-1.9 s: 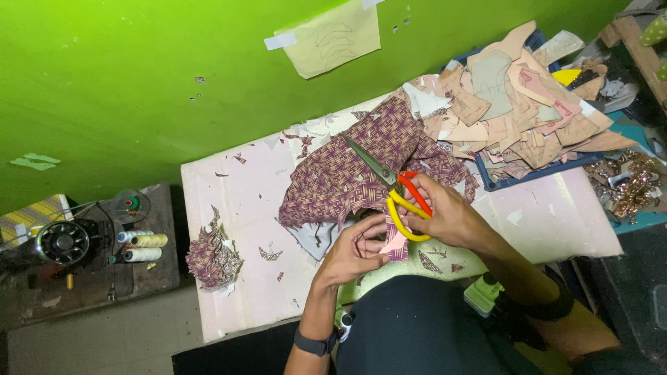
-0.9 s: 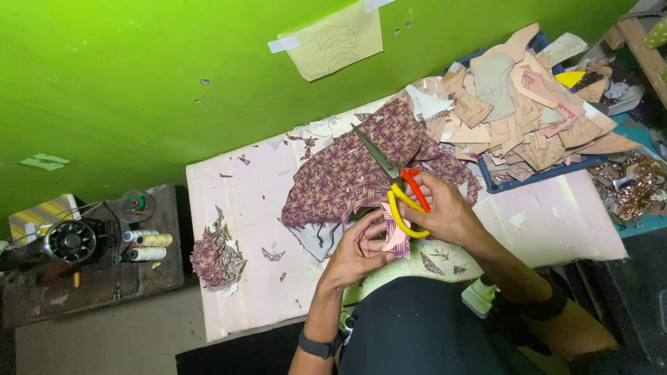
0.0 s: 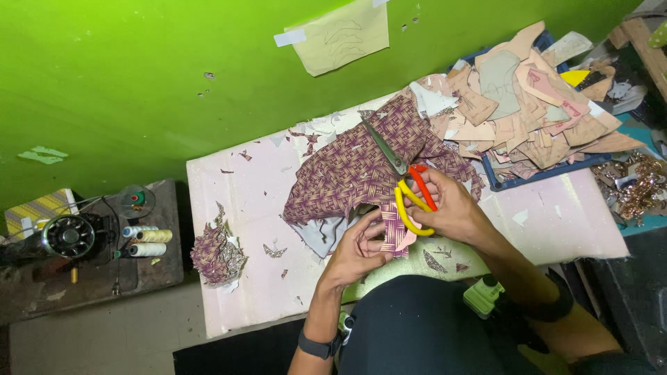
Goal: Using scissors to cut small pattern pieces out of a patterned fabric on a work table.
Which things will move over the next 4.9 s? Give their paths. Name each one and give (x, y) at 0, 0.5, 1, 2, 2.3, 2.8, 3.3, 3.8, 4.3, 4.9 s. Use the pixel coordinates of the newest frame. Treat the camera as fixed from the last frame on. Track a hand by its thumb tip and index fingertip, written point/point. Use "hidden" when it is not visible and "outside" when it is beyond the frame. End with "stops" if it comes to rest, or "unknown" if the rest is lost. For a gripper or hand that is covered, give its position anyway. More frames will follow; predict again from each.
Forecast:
scissors with red and yellow handles: (401, 169) (406, 170) (392, 175) (413, 168) (431, 193) (457, 282) (468, 225) (457, 279) (467, 261) (443, 189)
small pink pattern template: (406, 239) (402, 236) (398, 236) (407, 225) (407, 212) (425, 239) (433, 242) (420, 229) (426, 218) (438, 212)
large purple patterned fabric: (361, 166) (359, 167) (356, 167) (358, 166) (372, 161) (393, 175) (392, 174) (384, 173) (382, 170) (383, 165)
left hand: (389, 257)/(385, 207) (387, 258)/(384, 210) (386, 261)/(384, 213) (390, 241)/(388, 216) (396, 247)/(390, 223) (424, 256)/(406, 230) (427, 261)/(414, 241) (416, 248)/(407, 230) (427, 234)/(407, 216) (429, 224)/(416, 211)
right hand: (410, 212)/(409, 188) (412, 210)/(407, 184) (404, 216)/(404, 190) (423, 208)/(421, 186) (436, 211)/(437, 190) (466, 256)/(451, 248) (469, 229)/(458, 216) (461, 251)/(447, 242) (465, 237)/(447, 232) (442, 209)/(437, 197)

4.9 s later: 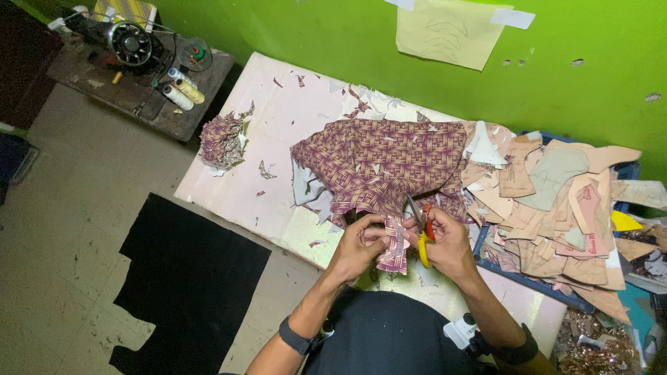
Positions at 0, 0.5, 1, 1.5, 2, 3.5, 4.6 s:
scissors with red and yellow handles: (421, 221) (414, 225) (419, 228) (417, 210) (426, 211) (417, 209) (435, 269)
small pink pattern template: (402, 236) (402, 240) (402, 239) (401, 247) (402, 250) (398, 242) (391, 245)
left hand: (387, 241)/(387, 222) (384, 239)/(387, 224) (393, 262)/(388, 224) (395, 263)/(384, 222) (388, 250)/(389, 228) (397, 256)/(383, 217) (386, 257)/(377, 215)
right hand: (407, 236)/(411, 224) (402, 241)/(408, 228) (403, 242)/(414, 232) (403, 238)/(410, 236) (405, 244)/(414, 235) (408, 242)/(413, 229) (444, 279)/(454, 293)

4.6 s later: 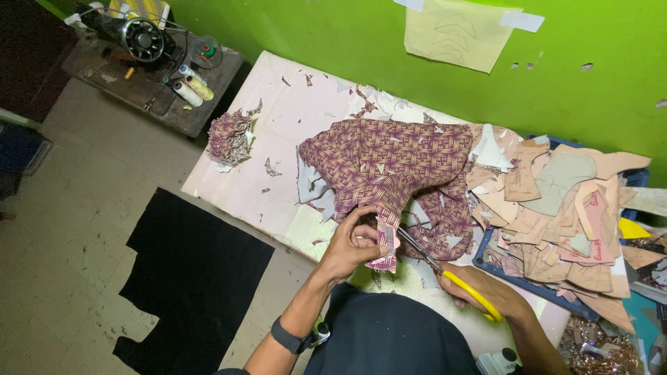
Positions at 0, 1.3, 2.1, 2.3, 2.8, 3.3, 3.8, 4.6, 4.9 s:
scissors with red and yellow handles: (432, 265) (417, 261) (417, 207) (414, 209) (365, 214) (283, 222) (253, 232) (290, 179) (349, 168)
small pink pattern template: (390, 240) (382, 249) (375, 230) (369, 228) (330, 233) (254, 247) (238, 238) (274, 181) (302, 172)
small purple patterned fabric piece: hidden hidden (367, 234) (362, 238) (322, 245) (243, 247) (237, 239) (273, 185) (297, 171)
left hand: (385, 251)/(377, 210) (376, 265)/(380, 217) (372, 252)/(360, 211) (361, 247)/(351, 214) (317, 243)/(320, 232) (238, 244)/(238, 238) (233, 233)/(234, 227) (277, 183)/(281, 169) (298, 168)/(300, 156)
right hand: (442, 275)/(451, 289) (428, 277)/(435, 291) (380, 242)/(396, 235) (378, 237)/(392, 233) (337, 244)/(351, 239) (259, 255)/(271, 248) (232, 253)/(241, 244) (267, 187)/(281, 177) (318, 180)/(329, 184)

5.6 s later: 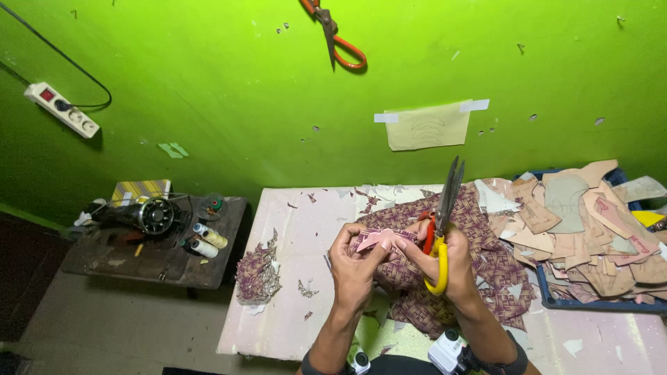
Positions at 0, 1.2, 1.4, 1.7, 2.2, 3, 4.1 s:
scissors with red and yellow handles: (441, 221) (438, 223) (426, 261) (419, 271) (405, 276) stops
small pink pattern template: (384, 237) (358, 212) (353, 215) (354, 217) (358, 225) (362, 225) (362, 229)
small purple patterned fabric piece: (384, 235) (365, 210) (360, 213) (361, 215) (365, 224) (369, 223) (370, 228)
left hand: (384, 241)/(375, 232) (370, 218)/(357, 210) (366, 222)/(353, 214) (367, 225)/(353, 215) (371, 234)/(355, 224) (376, 235)/(360, 223) (378, 240)/(365, 228)
right hand: (402, 245)/(419, 239) (402, 246)/(416, 242) (416, 277)/(417, 279) (417, 295)/(406, 280) (402, 303)/(402, 294) (405, 304)/(407, 299) (404, 312)/(397, 271)

